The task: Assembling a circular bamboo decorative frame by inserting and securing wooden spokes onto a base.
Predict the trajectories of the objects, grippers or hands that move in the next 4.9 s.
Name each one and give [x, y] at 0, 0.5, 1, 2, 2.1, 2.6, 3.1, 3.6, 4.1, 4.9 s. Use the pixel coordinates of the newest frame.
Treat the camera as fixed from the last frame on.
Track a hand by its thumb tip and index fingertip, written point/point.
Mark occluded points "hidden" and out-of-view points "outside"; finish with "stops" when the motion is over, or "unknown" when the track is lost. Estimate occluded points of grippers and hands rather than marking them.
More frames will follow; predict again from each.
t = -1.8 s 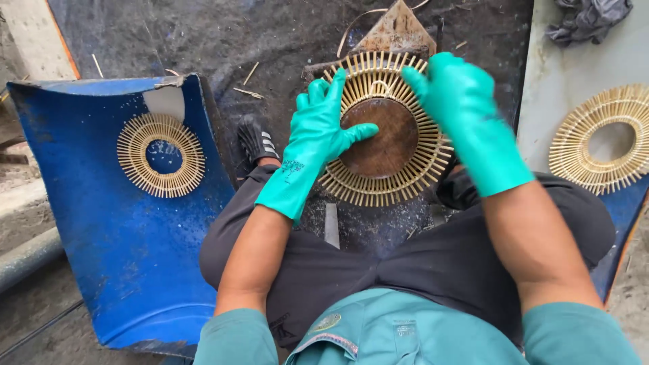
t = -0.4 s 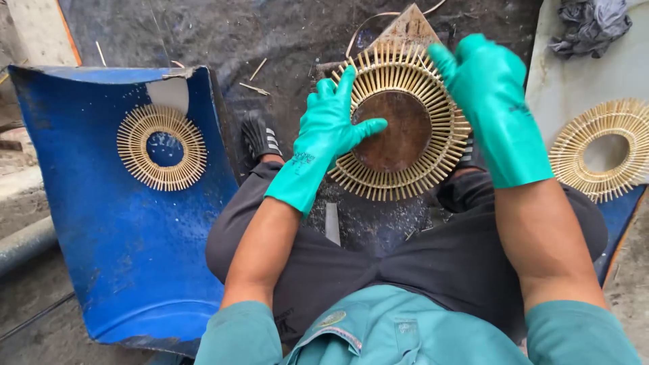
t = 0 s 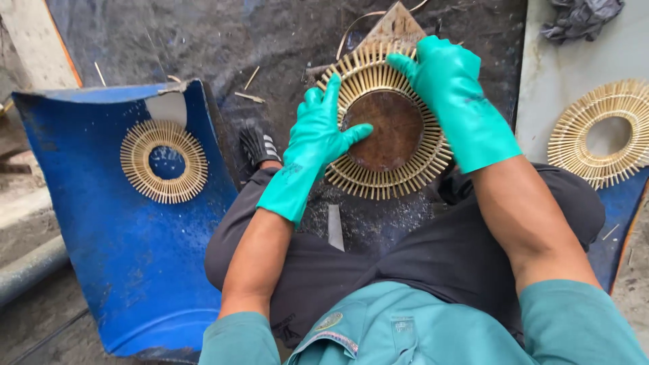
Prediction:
bamboo sunburst frame with brown center disc: [383, 124] [387, 114] [384, 124] [378, 122] [375, 117] [380, 121] [381, 124] [365, 120] [367, 114] [366, 105]
long dark metal knife: hidden hidden hidden [617, 89] [563, 67] [537, 40] [489, 74] [509, 49] [480, 68] [503, 73]
flat bamboo stick: hidden hidden [472, 106] [472, 106] [472, 106] [484, 55] [445, 122] [459, 89] [448, 107] [452, 97]
left hand: [368, 132]/[331, 71] [373, 135]/[331, 69] [369, 130]/[326, 78] [381, 157]/[381, 101] [389, 156]/[383, 102] [389, 147]/[391, 110] [392, 98]/[396, 98] [386, 145]/[344, 89] [377, 149]/[362, 84] [387, 141]/[371, 76]
right hand: [398, 50]/[430, 51] [427, 72]/[458, 72] [467, 104]/[468, 123] [577, 60]/[559, 48] [523, 64]/[514, 69] [495, 86]/[500, 92] [475, 119]/[476, 102] [485, 79]/[493, 81] [471, 102]/[491, 95] [479, 90]/[499, 88]

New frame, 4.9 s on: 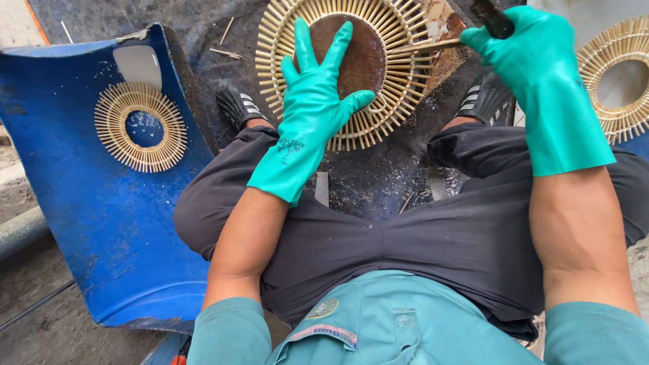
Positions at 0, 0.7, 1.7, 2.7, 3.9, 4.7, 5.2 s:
bamboo sunburst frame with brown center disc: [343, 61] [343, 64] [342, 66] [353, 56] [352, 66] [357, 68] [359, 66]
long dark metal knife: [491, 17] [455, 173] [468, 150] [519, 47] [533, 128] [548, 133] [541, 53]
flat bamboo stick: [434, 46] [451, 160] [450, 153] [455, 40] [396, 115] [413, 131] [461, 64]
left hand: [369, 102]/[345, 28] [367, 105]/[346, 32] [364, 102]/[350, 30] [360, 109]/[364, 42] [364, 96]/[353, 27] [351, 114]/[370, 54] [368, 113]/[360, 40]
right hand: [465, 39]/[487, 36] [462, 146]/[420, 158] [463, 140]/[436, 137] [486, 28]/[506, 18] [454, 103]/[448, 95] [465, 97]/[458, 91] [495, 59]/[506, 61]

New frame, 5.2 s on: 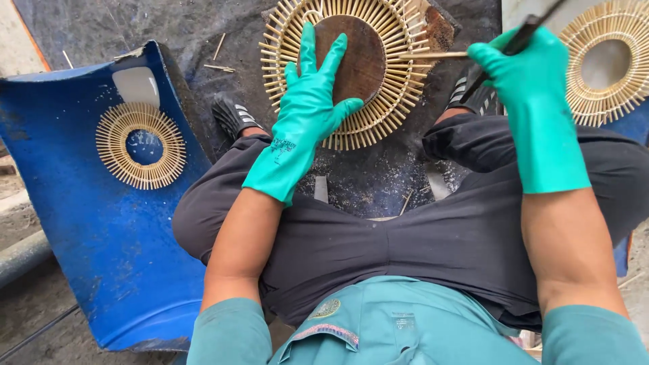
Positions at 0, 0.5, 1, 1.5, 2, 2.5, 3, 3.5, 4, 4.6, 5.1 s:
long dark metal knife: [519, 41] [477, 144] [433, 163] [505, 115] [482, 57] [494, 43] [476, 140] [444, 152] [542, 34] [485, 30] [480, 36]
flat bamboo stick: [442, 55] [434, 128] [416, 156] [464, 143] [429, 66] [444, 46] [451, 155] [437, 183] [465, 44] [430, 48] [428, 39]
left hand: [356, 109]/[344, 38] [359, 102]/[339, 33] [357, 107]/[340, 38] [354, 109]/[348, 39] [357, 112]/[343, 46] [350, 114]/[345, 49] [354, 112]/[339, 42] [353, 112]/[337, 42] [358, 104]/[323, 43] [356, 110]/[335, 40] [362, 95]/[330, 27]
right hand: [475, 49]/[487, 50] [461, 115]/[455, 103] [434, 143]/[421, 128] [483, 115]/[472, 96] [454, 59]/[483, 54] [469, 38]/[495, 23] [464, 107]/[452, 92] [439, 130]/[422, 118] [514, 30]/[528, 19] [459, 31]/[472, 15] [452, 19]/[463, 12]

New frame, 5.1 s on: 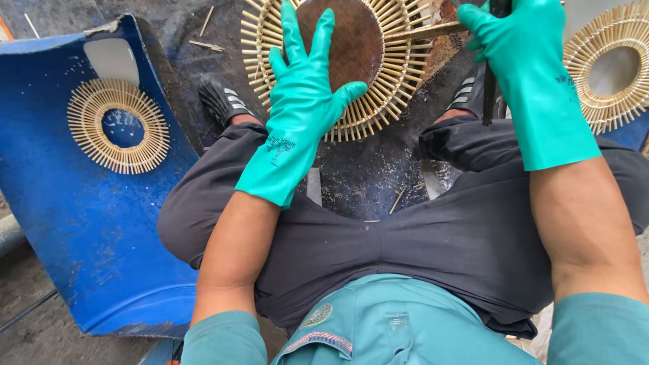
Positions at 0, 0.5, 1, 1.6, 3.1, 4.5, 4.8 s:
bamboo sunburst frame with brown center disc: [337, 46] [337, 46] [332, 49] [338, 53] [339, 63] stops
long dark metal knife: [495, 30] [503, 47] [515, 81] [519, 167] [529, 171] [534, 100] [463, 139]
flat bamboo stick: [436, 30] [439, 22] [537, 58] [368, 123] [379, 143] [438, 138] [448, 181]
left hand: [361, 91]/[327, 13] [348, 94]/[338, 15] [341, 95]/[343, 18] [343, 95]/[342, 26] [343, 108]/[354, 38] [350, 113]/[347, 36] [352, 113]/[347, 36]
right hand: [465, 10]/[477, 2] [475, 0]/[485, 1] [567, 26]/[552, 20] [429, 116]/[418, 105] [440, 127]/[434, 118] [474, 115]/[475, 90] [444, 142]/[428, 135]

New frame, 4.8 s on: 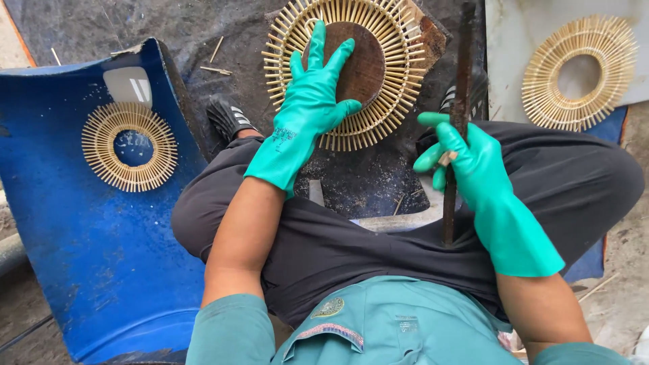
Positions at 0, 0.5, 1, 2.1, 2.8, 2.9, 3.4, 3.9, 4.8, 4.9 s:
bamboo sunburst frame with brown center disc: [344, 67] [341, 69] [344, 70] [351, 55] [350, 85] [348, 86] [349, 81] [358, 85] [361, 62] [357, 59]
long dark metal knife: [458, 122] [456, 160] [481, 147] [506, 7] [441, 44] [426, 40] hidden hidden hidden hidden
flat bamboo stick: [448, 157] [468, 149] [484, 144] outside outside stops
left hand: [356, 109]/[351, 39] [353, 114]/[349, 45] [350, 121]/[352, 54] [363, 106]/[339, 37] [327, 74]/[311, 61] [317, 57]/[302, 40] [327, 22]/[313, 22] [323, 20]/[314, 19] [355, 67]/outside [355, 80]/[305, 4]
right hand: [442, 123]/[426, 123] [453, 134]/[428, 133] [475, 111]/[445, 115] [476, 6]/[497, 17] [425, 78]/[436, 69] [425, 89]/[428, 82] [346, 12]/[371, 9] [349, 18]/[374, 15] [389, 2]/[420, 0] outside

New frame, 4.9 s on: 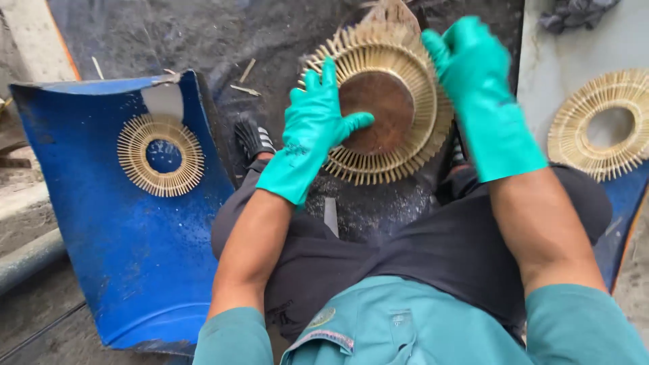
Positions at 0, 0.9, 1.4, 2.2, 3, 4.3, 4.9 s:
bamboo sunburst frame with brown center disc: [375, 107] [360, 101] [361, 106] [361, 115] [365, 126] [373, 123] [379, 126]
left hand: [372, 127]/[328, 58] [372, 132]/[332, 55] [370, 130]/[320, 59] [370, 129]/[312, 71] [357, 143]/[303, 95] [362, 131]/[319, 65] [366, 138]/[335, 69]
right hand: [429, 41]/[454, 46] [407, 81]/[436, 82] [412, 86]/[439, 102] [401, 72]/[426, 79] [416, 53]/[436, 67] [442, 38]/[467, 53] [391, 65]/[420, 67]

